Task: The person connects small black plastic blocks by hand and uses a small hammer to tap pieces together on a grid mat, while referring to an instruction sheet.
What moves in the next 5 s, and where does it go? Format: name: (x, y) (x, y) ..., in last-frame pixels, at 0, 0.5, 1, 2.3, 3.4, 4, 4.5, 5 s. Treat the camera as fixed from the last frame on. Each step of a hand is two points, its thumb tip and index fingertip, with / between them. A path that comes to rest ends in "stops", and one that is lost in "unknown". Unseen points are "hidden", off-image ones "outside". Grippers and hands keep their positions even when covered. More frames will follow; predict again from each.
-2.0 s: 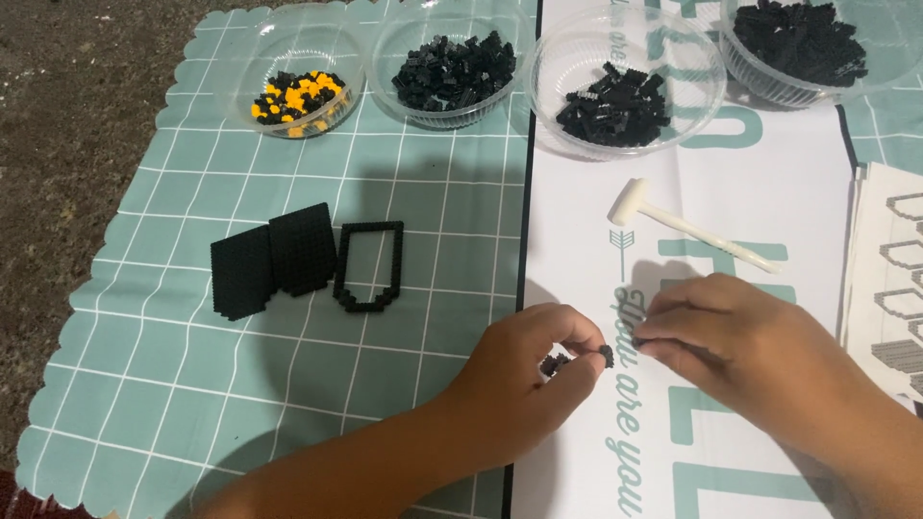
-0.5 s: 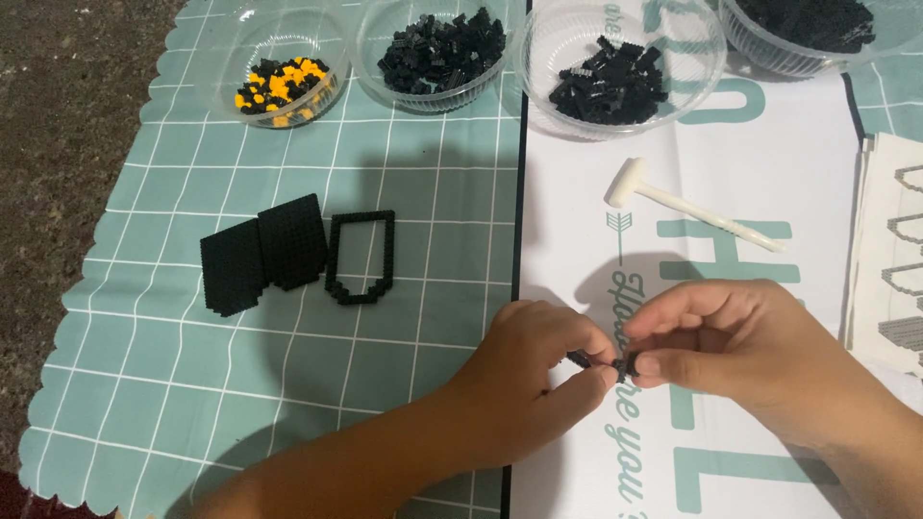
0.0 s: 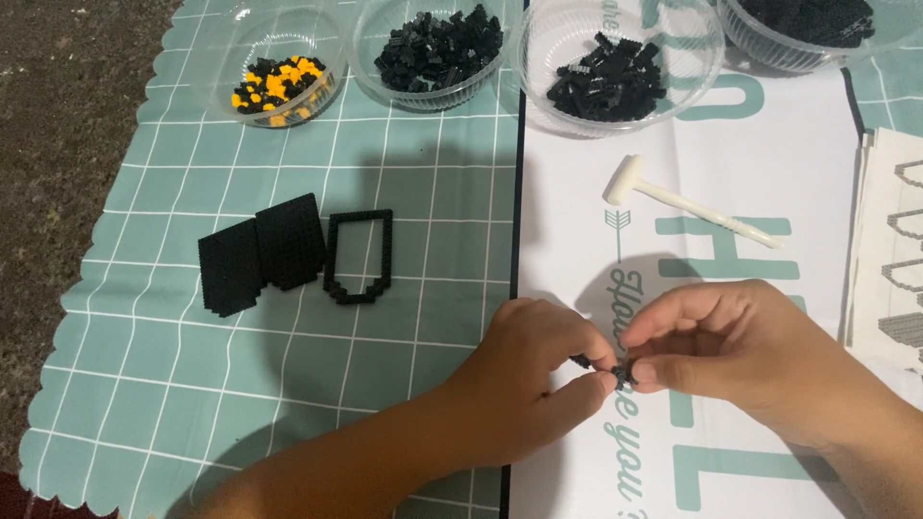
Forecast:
small black block assembly strip: (597, 366) (601, 370) (599, 367) (597, 340) (580, 325) (573, 340) (577, 337) (600, 344)
small black block: (627, 373) (623, 377) (629, 366) (619, 349) (658, 315) (854, 170) (836, 181) (819, 191)
left hand: (603, 379)/(603, 384) (601, 382)/(603, 387) (610, 380)/(608, 382) (601, 347)/(600, 350) (580, 339)/(575, 324) (558, 343)/(573, 331) (564, 350)/(576, 336) (601, 367)/(599, 341)
right hand: (635, 371)/(619, 347) (631, 380)/(626, 369) (638, 363)/(630, 356) (626, 360)/(613, 339) (657, 331)/(664, 318) (857, 176)/(859, 163) (767, 230)/(779, 197) (633, 359)/(625, 346)

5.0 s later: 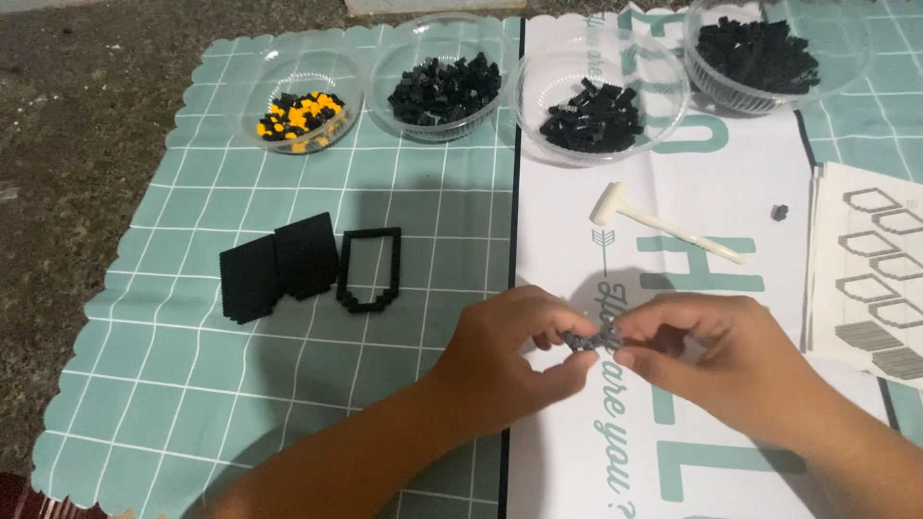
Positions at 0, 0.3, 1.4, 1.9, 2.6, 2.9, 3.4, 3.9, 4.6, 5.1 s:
small black block assembly strip: (590, 342) (600, 353) (606, 368) (611, 371) (594, 350) (590, 338) (585, 333) (571, 342) stops
left hand: (591, 358)/(589, 334) (601, 373)/(604, 338) (603, 386)/(610, 362) (612, 380)/(610, 376) (597, 358)/(600, 347) (596, 350)/(596, 338) (592, 345)/(596, 339) (572, 349)/(573, 341) stops
right hand: (621, 358)/(613, 346) (626, 357)/(615, 350) (639, 368)/(625, 359) (644, 369)/(626, 370) (639, 360)/(620, 346) (645, 350)/(621, 347) (695, 298)/(680, 312) (632, 344)/(619, 306) (649, 308)/(661, 311) (647, 329)/(654, 317)

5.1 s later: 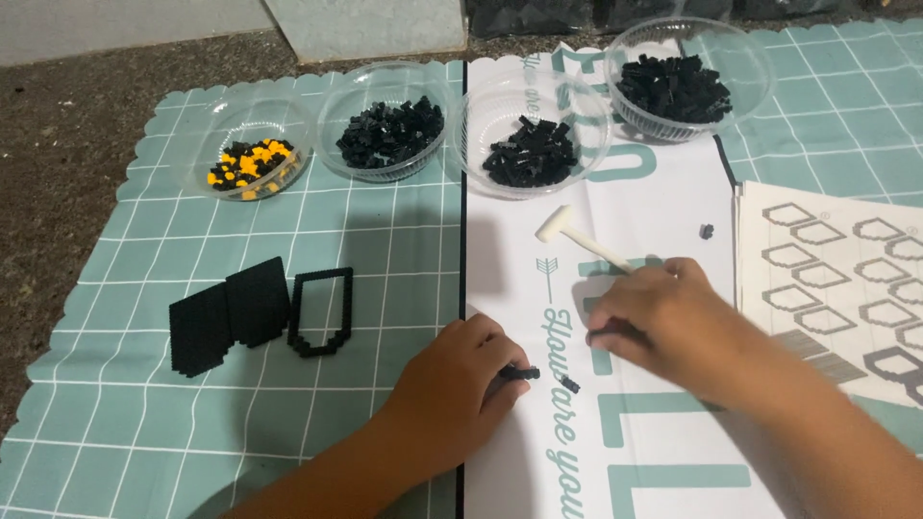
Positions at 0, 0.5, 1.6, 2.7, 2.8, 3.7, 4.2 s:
small black block assembly strip: (521, 373) (517, 371) (510, 373) (513, 398) (514, 396) (519, 394) (529, 367)
left hand: (519, 387)/(521, 370) (521, 384)/(523, 367) (513, 403)/(509, 373) (516, 425)/(511, 385) (514, 421)/(509, 394) (524, 417)/(515, 402) (521, 381)/(528, 366)
right hand: (593, 354)/(598, 341) (632, 310)/(623, 280) (693, 236)/(701, 173) (732, 263)/(677, 267) (725, 245)/(699, 264) (742, 510)/(714, 506) (568, 371)/(548, 367)

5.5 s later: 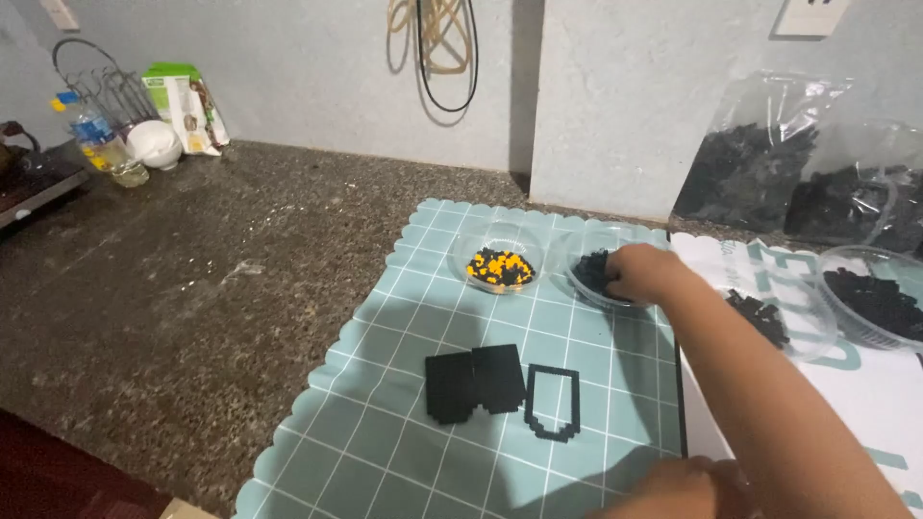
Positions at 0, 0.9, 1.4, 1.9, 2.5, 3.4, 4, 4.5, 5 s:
small black block assembly strip: hidden outside (783, 515) (779, 515) outside outside outside outside outside
small black block: hidden (811, 468) (823, 518) (806, 516) (750, 449) stops
left hand: outside/(755, 511) outside/(780, 515) outside outside (708, 457)/(713, 418) outside/(759, 516) outside outside outside
right hand: (616, 286)/(620, 290) (821, 495)/(798, 454) outside/(815, 494) outside/(798, 516) outside/(789, 470) outside outside outside outside

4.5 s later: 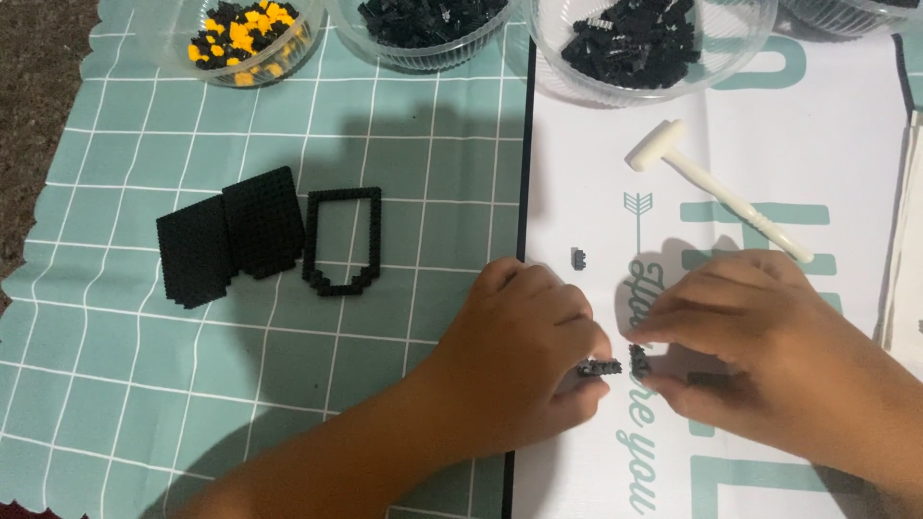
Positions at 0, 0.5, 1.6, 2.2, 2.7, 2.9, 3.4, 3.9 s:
white toy hammer: (710, 186) (710, 186) (710, 186) (710, 186) (724, 207) (702, 235) (673, 222) (727, 244)
small black block assembly strip: (598, 368) (608, 371) (609, 371) (595, 348) (584, 325) (578, 323) (576, 332) (593, 366)
small black block: (637, 360) (631, 366) (628, 366) (615, 338) (604, 316) (598, 313) (597, 324) (614, 360)
left hand: (600, 388)/(596, 359) (596, 385)/(599, 365) (598, 385)/(599, 366) (587, 368)/(587, 349) (580, 347)/(572, 334) (575, 349)/(572, 318) (560, 350)/(560, 330) (571, 372)/(577, 354)
right hand: (649, 389)/(634, 346) (639, 388)/(634, 360) (633, 382)/(631, 357) (775, 241)/(803, 178) (809, 207)/(815, 192) (794, 234)/(783, 226) (766, 244)/(754, 226) (809, 263)/(811, 231)

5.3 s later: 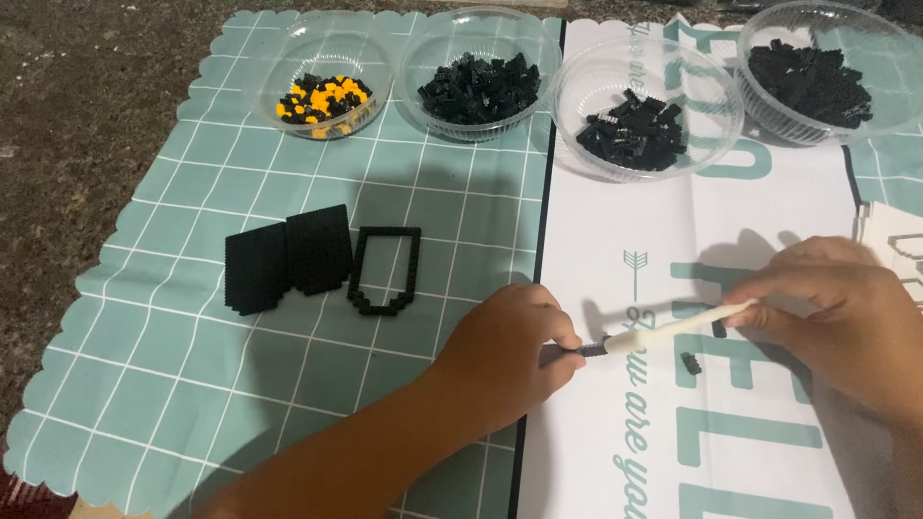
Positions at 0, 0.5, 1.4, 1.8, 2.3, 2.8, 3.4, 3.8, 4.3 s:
white toy hammer: (671, 329) (695, 326) (705, 251) stops
small black block assembly strip: (588, 350) (586, 351) (585, 358) (586, 357) (587, 357) (601, 368) stops
small black block: hidden (598, 334) (625, 347) (637, 353) (630, 364) (631, 370) (622, 367) stops
left hand: (576, 364)/(569, 356) (575, 364)/(566, 359) (572, 370)/(576, 353) (572, 369)/(573, 355) (577, 370)/(577, 353) (587, 381)/(586, 365) stops
right hand: (727, 316)/(726, 300) (740, 303)/(739, 291) (623, 352)/(596, 335) (636, 374)/(644, 358) (641, 394)/(623, 349) (638, 387)/(627, 365) (631, 385)/(617, 360) (631, 386)/(618, 360) (628, 386)/(619, 368)

